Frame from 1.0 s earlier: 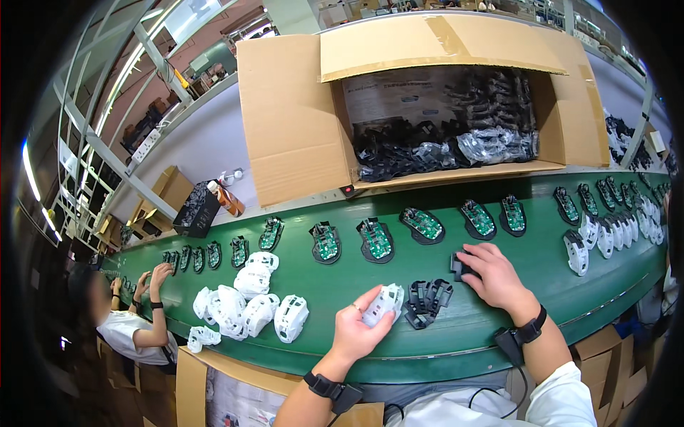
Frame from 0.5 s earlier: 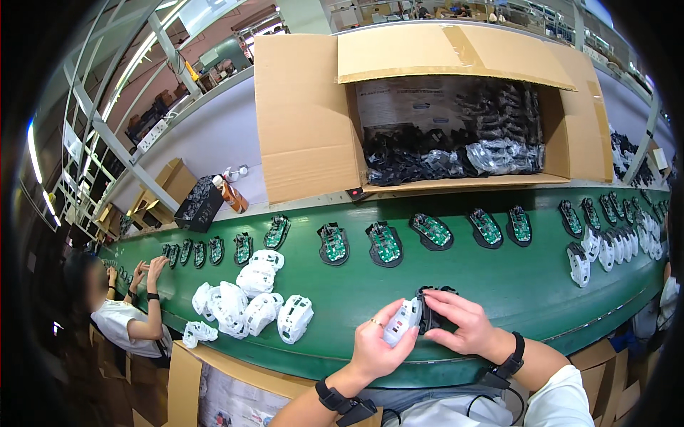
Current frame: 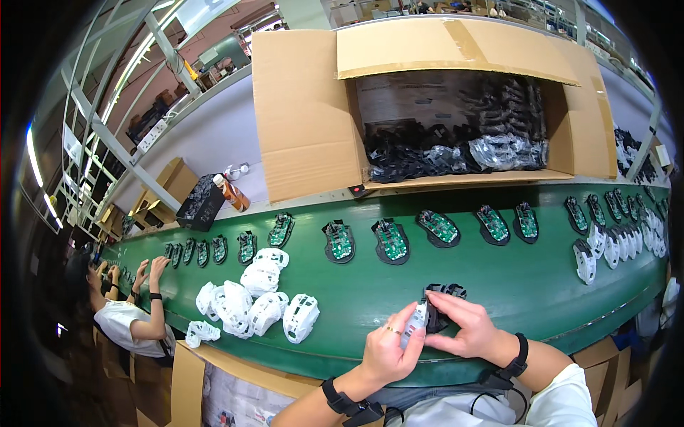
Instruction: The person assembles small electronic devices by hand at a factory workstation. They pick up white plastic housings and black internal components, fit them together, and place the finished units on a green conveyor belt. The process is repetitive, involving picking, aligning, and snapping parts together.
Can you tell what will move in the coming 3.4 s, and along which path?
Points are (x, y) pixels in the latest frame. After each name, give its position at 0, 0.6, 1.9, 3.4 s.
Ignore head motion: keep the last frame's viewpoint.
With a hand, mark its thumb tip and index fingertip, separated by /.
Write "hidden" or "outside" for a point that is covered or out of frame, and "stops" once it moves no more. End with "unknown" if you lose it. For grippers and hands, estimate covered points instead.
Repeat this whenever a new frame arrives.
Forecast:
white plastic mouse housing: (416, 322) (407, 319) (410, 328) (495, 275)
black plastic mouse component: (432, 316) (425, 322) (424, 329) (496, 256)
white plastic mouse housing: (300, 318) (300, 318) (300, 318) (333, 299)
left hand: (419, 329)/(412, 303) (408, 320)/(403, 301) (413, 329)/(405, 314) (351, 310)/(323, 282)
right hand: (429, 335)/(433, 298) (419, 352)/(423, 303) (419, 343)/(418, 310) (425, 302)/(418, 282)

